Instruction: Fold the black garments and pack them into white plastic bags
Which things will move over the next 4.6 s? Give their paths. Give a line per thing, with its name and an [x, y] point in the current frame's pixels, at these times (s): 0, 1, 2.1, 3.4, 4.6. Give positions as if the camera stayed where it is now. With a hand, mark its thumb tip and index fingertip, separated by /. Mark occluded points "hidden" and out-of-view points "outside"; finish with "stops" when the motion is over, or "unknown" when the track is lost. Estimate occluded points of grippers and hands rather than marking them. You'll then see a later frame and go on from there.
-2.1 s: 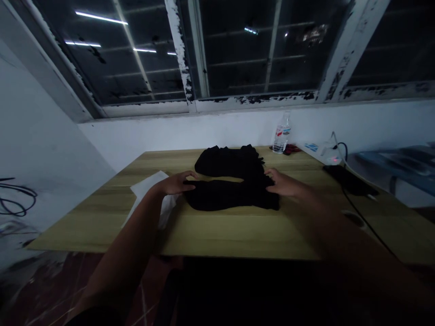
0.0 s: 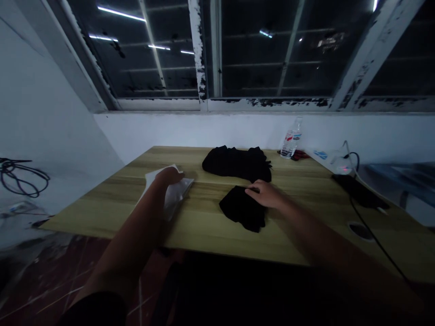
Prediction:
black garment: [243, 208] [243, 220] [243, 223] [235, 200] hidden
white plastic bag: [164, 183] [232, 187] [233, 193] [236, 188] [243, 185]
left hand: [186, 175]/[180, 178] [226, 196]/[228, 200] [235, 202]/[245, 199] [232, 192]/[242, 190] [233, 203]/[233, 205]
right hand: [245, 190]/[244, 190] [238, 204]/[234, 202] [233, 250]/[231, 221] [219, 217]/[225, 198] [237, 204]/[237, 206]

